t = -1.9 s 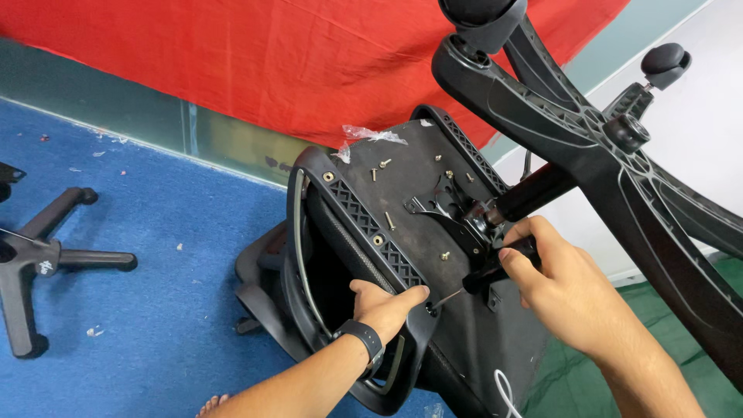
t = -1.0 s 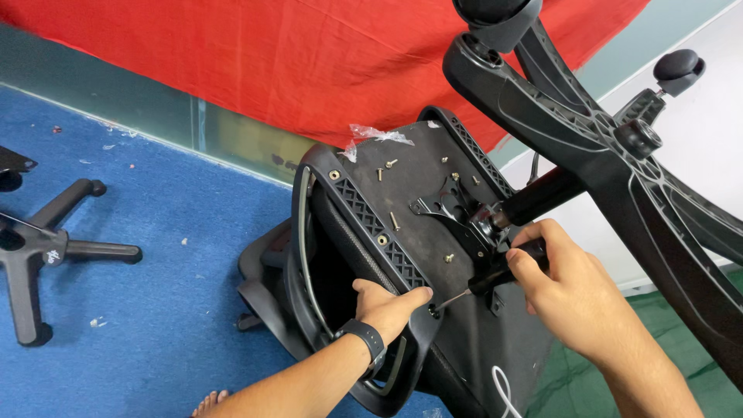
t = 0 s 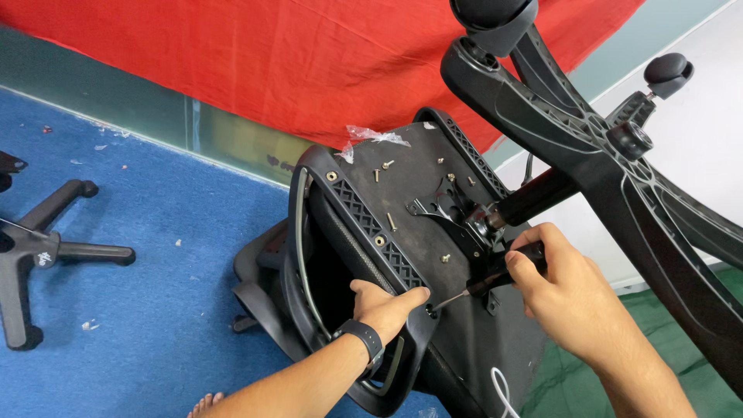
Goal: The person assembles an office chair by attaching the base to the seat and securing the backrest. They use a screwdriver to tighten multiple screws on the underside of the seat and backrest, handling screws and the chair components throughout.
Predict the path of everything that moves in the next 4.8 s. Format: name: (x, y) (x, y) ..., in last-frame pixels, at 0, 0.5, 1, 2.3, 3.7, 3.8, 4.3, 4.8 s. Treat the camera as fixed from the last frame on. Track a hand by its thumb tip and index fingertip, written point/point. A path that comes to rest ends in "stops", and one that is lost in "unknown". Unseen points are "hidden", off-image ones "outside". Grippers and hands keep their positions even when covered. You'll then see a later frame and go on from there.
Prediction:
right hand: (512, 256)/(518, 258) (506, 251)/(517, 256) (505, 250)/(516, 255) (492, 245)/(528, 266) stops

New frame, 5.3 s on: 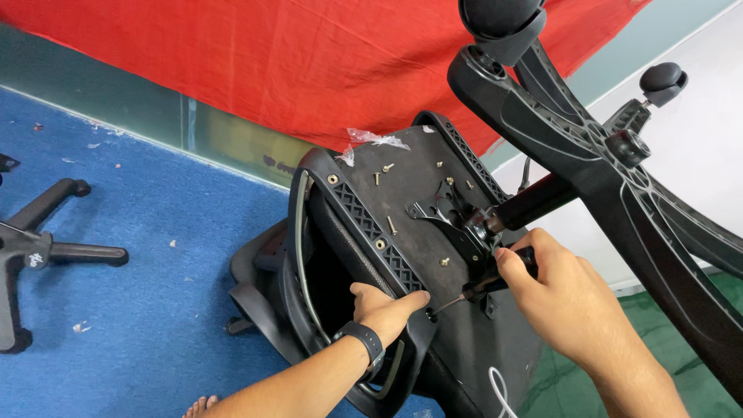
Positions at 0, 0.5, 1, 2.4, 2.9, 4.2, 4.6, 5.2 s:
left hand: (426, 295)/(372, 292) (426, 294)/(372, 292) (426, 295)/(370, 292) (428, 293)/(373, 288) (424, 294)/(366, 291) (419, 291)/(368, 286) (418, 292)/(362, 287) (418, 297)/(357, 292)
right hand: (497, 249)/(518, 266) (497, 250)/(517, 265) (496, 252)/(517, 268) (495, 257)/(500, 244) (504, 262)/(517, 261) (510, 274)/(521, 270) (501, 288)/(505, 266) (495, 277)/(508, 259)

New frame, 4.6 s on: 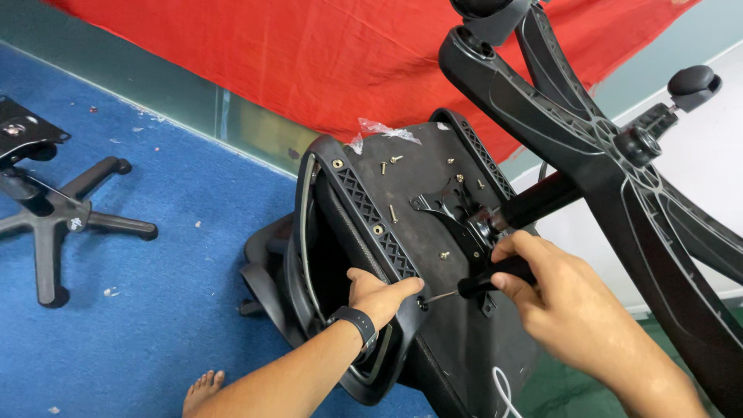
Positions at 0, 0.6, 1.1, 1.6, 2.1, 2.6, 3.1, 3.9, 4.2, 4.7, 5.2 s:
black-handled screwdriver: (481, 282) (473, 283) (478, 285) (467, 288) (490, 303) (505, 295) (494, 276) (505, 274) (504, 270) (498, 270) (498, 267)
small metal armrest screw: (423, 302) (413, 302) (410, 300) (418, 308) (435, 314) (464, 316) (460, 302) stops
left hand: (418, 282)/(366, 274) (417, 287)/(360, 279) (414, 285)/(357, 277) (415, 284)/(357, 279) (420, 281)/(361, 279) (436, 283)/(373, 285) (439, 285)/(384, 291) (409, 266)/(351, 279) (406, 265)/(348, 277) (407, 267)/(355, 277) (408, 267)/(356, 276)
right hand: (490, 277)/(498, 257) (481, 264)/(499, 249) (492, 268)/(512, 253) (468, 276)/(503, 280) (501, 296)/(527, 295) (511, 284)/(525, 273) (504, 251)/(527, 252) (520, 253)/(535, 253) (525, 255)/(535, 244) (512, 246)/(519, 234) (509, 246)/(515, 236)

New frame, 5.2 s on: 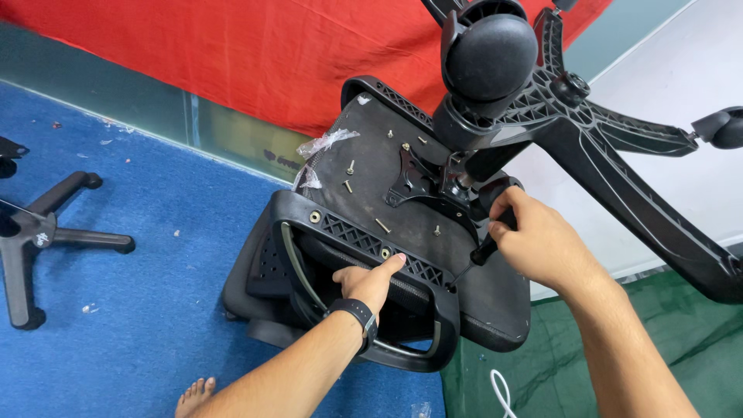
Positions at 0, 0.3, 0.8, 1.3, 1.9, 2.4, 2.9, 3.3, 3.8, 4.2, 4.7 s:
black-handled screwdriver: (485, 247) (485, 248) (496, 248) (485, 251) (492, 253) (491, 252) (492, 251) (497, 252) (499, 252) (508, 266) (506, 277)
black office chair with armrests and wheeled base: (427, 212) (427, 213) (425, 213) (427, 214) (428, 216) (428, 214) (428, 214) (427, 214) (437, 213) (439, 224) (437, 228)
small metal armrest screw: (452, 287) (451, 287) (450, 287) (449, 289) (448, 289) (448, 287) (449, 286) (447, 286) (458, 285) (461, 297) (459, 304)
left hand: (401, 258)/(352, 273) (400, 258)/(346, 276) (399, 257)/(349, 274) (400, 259)/(343, 276) (402, 261)/(345, 277) (401, 259)/(351, 275) (401, 259)/(345, 276) (400, 259)/(348, 276) (396, 255)/(341, 273) (384, 253)/(321, 270) (373, 248)/(337, 259)
right hand: (492, 227)/(497, 217) (490, 225)/(496, 223) (505, 223)/(512, 216) (483, 228)/(502, 230) (507, 234)/(516, 222) (501, 232)/(514, 227) (500, 232)/(517, 228) (508, 213)/(540, 231) (507, 217)/(536, 250) (525, 236)/(523, 239) (516, 263)/(523, 259)

